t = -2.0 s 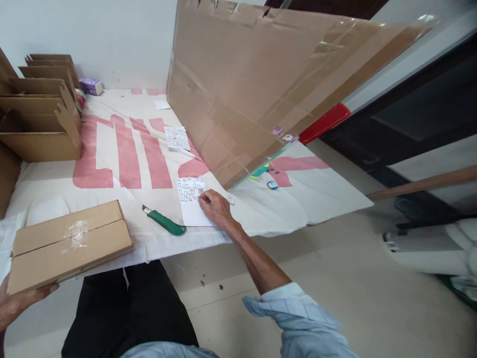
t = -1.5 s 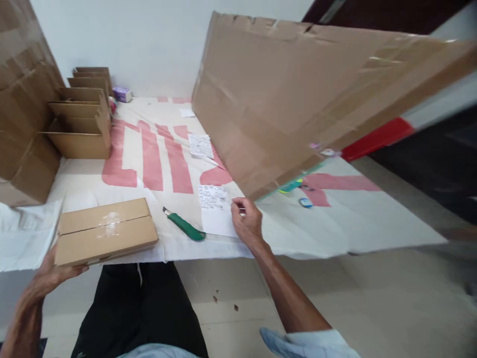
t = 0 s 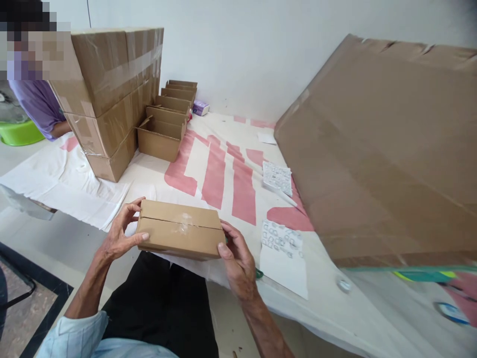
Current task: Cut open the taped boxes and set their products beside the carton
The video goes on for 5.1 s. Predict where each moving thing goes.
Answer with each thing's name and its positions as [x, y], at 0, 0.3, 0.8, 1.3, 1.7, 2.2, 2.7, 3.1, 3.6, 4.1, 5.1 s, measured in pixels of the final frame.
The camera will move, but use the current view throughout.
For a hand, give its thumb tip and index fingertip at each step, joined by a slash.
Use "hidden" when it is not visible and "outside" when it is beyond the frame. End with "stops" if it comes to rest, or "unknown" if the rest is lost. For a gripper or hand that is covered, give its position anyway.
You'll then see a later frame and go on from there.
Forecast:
small taped cardboard box: [181, 229] [180, 229] [181, 230] [182, 230] [182, 231] [181, 231] [181, 230] [173, 225] [173, 226] [171, 228] [174, 223]
green utility knife: [258, 272] [258, 272] [258, 272] [258, 272] [258, 272] [258, 272] [258, 272] [231, 247] [233, 220] [189, 217] [233, 235]
left hand: [148, 235]/[140, 215] [148, 234]/[141, 215] [148, 237]/[139, 220] [148, 237]/[137, 217] [148, 242]/[137, 223] [147, 238]/[141, 222] [152, 238]/[152, 223] [145, 239]/[144, 222] [145, 240]/[142, 218] [146, 241]/[142, 217] [146, 239]/[140, 196]
right hand: [220, 241]/[217, 225] [217, 239]/[217, 225] [214, 237]/[215, 224] [216, 233]/[214, 227] [214, 235]/[213, 225] [214, 233]/[212, 225] [216, 233]/[213, 224] [227, 252]/[229, 245] [236, 225]/[227, 218] [191, 215]/[186, 221] [231, 238]/[230, 230]

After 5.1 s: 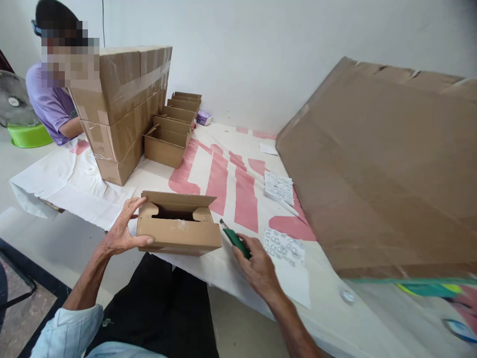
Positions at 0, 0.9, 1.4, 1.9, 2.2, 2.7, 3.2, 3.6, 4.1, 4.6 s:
small taped cardboard box: [180, 225] [179, 230] [177, 230] [181, 225] [182, 227] [183, 227] [188, 228] [193, 229] [186, 231] [186, 231]
green utility knife: [236, 241] [240, 270] stops
red noodle packet: hidden [177, 237] [177, 237] [177, 237] [177, 237] [173, 230] [177, 230] [214, 211] [222, 220] [197, 177]
left hand: [153, 240]/[148, 199] [155, 243]/[147, 193] [154, 244]/[145, 193] [149, 228]/[143, 194] [130, 224]/[122, 200] [145, 244]/[131, 201] unknown
right hand: [234, 244]/[233, 236] [208, 263]/[195, 259] [198, 233]/[194, 235] [210, 232]/[214, 235] [195, 240]/[198, 238] [200, 230]/[198, 237] [203, 224]/[203, 237] [239, 189]/[244, 206] [261, 161]/[254, 178] [226, 169]/[213, 176]

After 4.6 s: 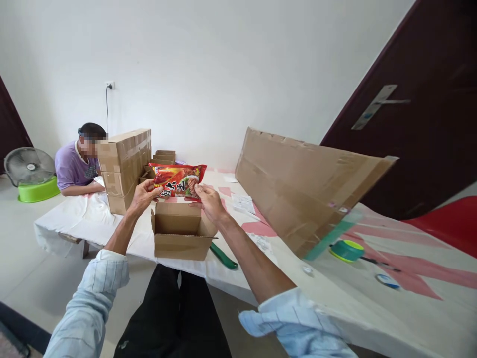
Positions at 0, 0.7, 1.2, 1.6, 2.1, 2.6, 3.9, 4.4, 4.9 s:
small taped cardboard box: [183, 233] [183, 233] [183, 233] [183, 233] [183, 233] [183, 233] [189, 223] stops
red noodle packet: [177, 182] [170, 195] [177, 164] [178, 163] [177, 174] [181, 159] hidden [166, 183] [172, 173]
left hand: [164, 188]/[161, 182] [164, 197]/[157, 198] [162, 167]/[158, 165] [163, 167]/[158, 164] [163, 173]/[157, 171] [178, 169]/[175, 162] unknown
right hand: [192, 183]/[190, 191] [180, 194]/[183, 201] [192, 168]/[194, 180] [195, 168]/[198, 180] [193, 176]/[195, 179] [194, 171]/[195, 174] [202, 207]/[201, 210] [200, 208]/[200, 210] [202, 205]/[204, 209]

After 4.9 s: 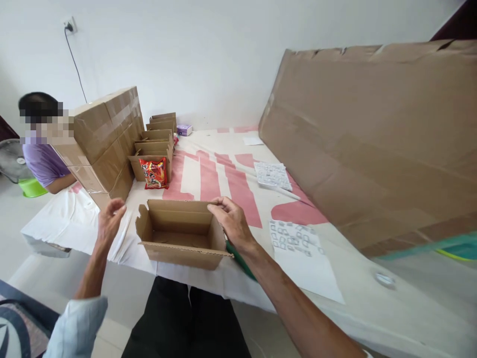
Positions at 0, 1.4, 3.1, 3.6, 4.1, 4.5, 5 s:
small taped cardboard box: [183, 236] [142, 187] [155, 165] [147, 172] stops
green utility knife: [241, 262] [241, 262] [242, 254] [238, 252] [233, 247] [233, 243] [234, 243]
left hand: [129, 206]/[125, 203] [158, 209]/[155, 209] [163, 182]/[158, 187] [161, 199]/[160, 197] [164, 233]/[165, 226] [164, 244]/[166, 241] [164, 241]/[165, 241]
right hand: [207, 204]/[209, 208] [158, 162]/[161, 170] [246, 263]/[244, 252] [244, 262]/[241, 251] [240, 259]/[238, 249] [239, 255]/[237, 247] [237, 254]/[237, 244]

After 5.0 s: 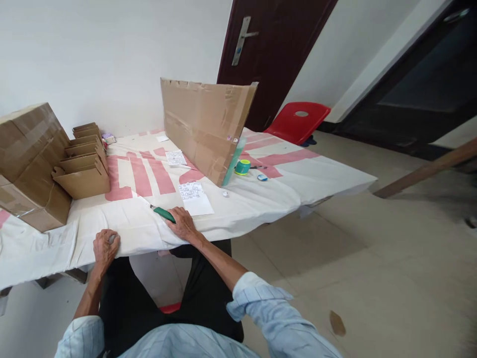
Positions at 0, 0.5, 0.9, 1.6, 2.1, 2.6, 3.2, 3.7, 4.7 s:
green utility knife: [163, 214] [166, 218] [169, 222] [170, 217] [168, 224] [168, 224] [168, 224] [170, 225] [156, 229]
small taped cardboard box: hidden [54, 256] [54, 256] [54, 256] [54, 256] [54, 259] [108, 238] [147, 228] [149, 222]
left hand: [116, 236]/[117, 236] [117, 241]/[120, 240] [119, 246]/[122, 245] [118, 237]/[121, 237] [84, 256]/[85, 250] [5, 263]/outside [73, 260]/[58, 241] [112, 262]/[96, 231] [115, 257]/[99, 227]
right hand: [167, 221]/[166, 214] [171, 224]/[169, 218] [173, 228]/[171, 221] [178, 219]/[176, 213] [169, 228]/[169, 221] [169, 230]/[168, 223] [168, 228]/[167, 222] [170, 227]/[168, 222] [152, 206]/[153, 202]

